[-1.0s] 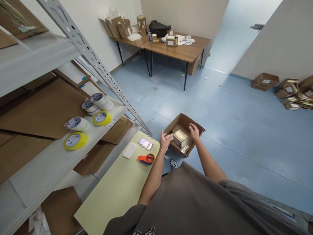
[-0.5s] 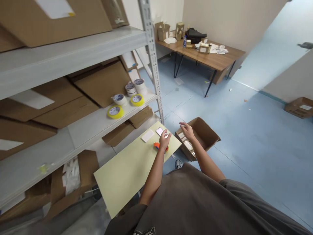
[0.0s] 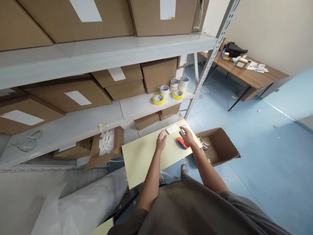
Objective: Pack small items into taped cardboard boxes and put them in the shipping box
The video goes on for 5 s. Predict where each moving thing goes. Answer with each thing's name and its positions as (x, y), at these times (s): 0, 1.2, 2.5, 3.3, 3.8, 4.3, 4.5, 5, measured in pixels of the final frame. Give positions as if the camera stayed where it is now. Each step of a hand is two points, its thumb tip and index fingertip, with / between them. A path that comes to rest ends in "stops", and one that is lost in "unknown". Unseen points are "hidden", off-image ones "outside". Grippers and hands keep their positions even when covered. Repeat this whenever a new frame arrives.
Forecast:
orange and blue tape dispenser: (182, 143) (181, 136) (156, 132) (143, 115) (140, 109) (144, 108) stops
left hand: (167, 134)/(164, 130) (172, 141)/(171, 140) (139, 131)/(143, 130) (131, 126)/(117, 125) (128, 139)/(121, 135) (142, 141)/(140, 134) (142, 151)/(139, 143) (121, 200)/(112, 194)
right hand: (180, 132)/(179, 127) (182, 141)/(182, 137) (157, 137)/(159, 133) (148, 117)/(145, 113) (144, 110)/(140, 105) (155, 126)/(151, 120) (156, 135)/(153, 132) (128, 170)/(122, 165)

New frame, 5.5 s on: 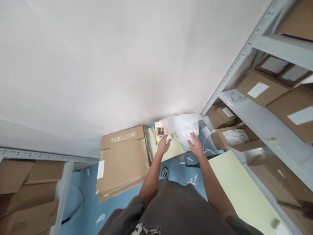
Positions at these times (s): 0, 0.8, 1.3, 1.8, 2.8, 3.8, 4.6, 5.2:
white illustrated book: hidden hidden (159, 128) (159, 128) (163, 132) (157, 133) (232, 160) outside
pinkish-brown packet with dark picture: (161, 129) (161, 129) (164, 129) (165, 130) hidden hidden (169, 139) (169, 139)
left hand: (170, 141)/(169, 135) (160, 139)/(156, 138) (159, 138)/(157, 137) (159, 139)/(157, 139) (160, 142)/(156, 140) unknown
right hand: (189, 141)/(190, 133) (164, 140)/(162, 135) (168, 138)/(166, 134) (169, 137)/(167, 133) (167, 155)/(165, 146) (165, 138)/(165, 133) (243, 172)/(239, 165) outside

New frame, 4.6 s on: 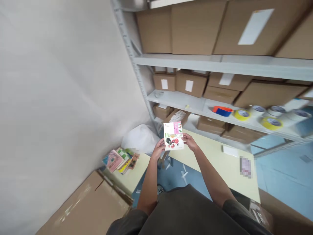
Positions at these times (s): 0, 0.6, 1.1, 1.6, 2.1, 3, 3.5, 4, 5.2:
white illustrated book: (174, 136) (226, 139) (216, 129) (217, 128) (218, 128) (201, 145) (192, 140) (183, 134) (184, 135)
left hand: (167, 145)/(166, 139) (215, 143)/(213, 136) (214, 133)/(212, 124) (213, 130)/(211, 123) (211, 129)/(211, 122) (197, 146)/(195, 144) (189, 144)/(188, 142) (181, 137)/(180, 135) (212, 120)/(208, 117)
right hand: (180, 138)/(179, 136) (236, 149)/(234, 142) (222, 137)/(222, 130) (223, 135)/(221, 128) (226, 133)/(228, 128) (209, 148)/(209, 148) (197, 145)/(196, 145) (191, 138)/(192, 137) (222, 112)/(221, 109)

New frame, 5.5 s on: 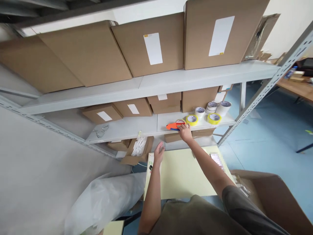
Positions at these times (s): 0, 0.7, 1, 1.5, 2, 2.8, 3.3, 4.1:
orange and blue tape dispenser: (175, 126) (211, 175) (215, 176) (219, 179) stops
white foam wrapping sheet: hidden hidden hidden hidden hidden (88, 219) (84, 222) (169, 170)
left hand: (165, 146)/(163, 142) (178, 164)/(177, 159) (182, 167)/(180, 163) (142, 192)/(139, 187) outside outside outside/(76, 233) (145, 191)/(145, 190)
right hand: (179, 131)/(177, 128) (212, 179)/(211, 176) (215, 179)/(216, 177) (167, 168)/(163, 162) (109, 206)/(107, 197) (67, 234)/(69, 232) (91, 204)/(92, 204) (196, 160)/(199, 152)

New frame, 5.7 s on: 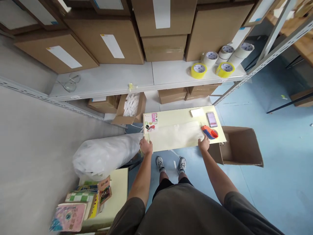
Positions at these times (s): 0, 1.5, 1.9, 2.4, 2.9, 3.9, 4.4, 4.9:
white illustrated book: (151, 121) hidden (145, 126) (161, 138) (159, 138) (169, 135) (169, 136) (162, 138)
white foam wrapping sheet: (175, 136) (180, 135) (180, 135) (180, 135) (181, 133) (178, 135) (177, 136) (171, 137)
right hand: (199, 138)/(203, 134) (150, 127)/(153, 124) (153, 129)/(154, 125) (167, 140)/(167, 138) (167, 147)/(164, 140) (184, 139)/(182, 137) (174, 140)/(173, 136) unknown

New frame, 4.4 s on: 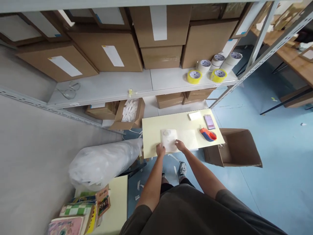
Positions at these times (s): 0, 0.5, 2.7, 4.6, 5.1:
white illustrated book: (169, 140) (162, 142) (146, 127) (142, 189) (142, 189)
white foam wrapping sheet: (177, 140) (171, 141) (147, 128) (139, 183) (139, 183)
left hand: (164, 147)/(163, 143) (159, 149)/(158, 147) (146, 135)/(146, 133) outside outside

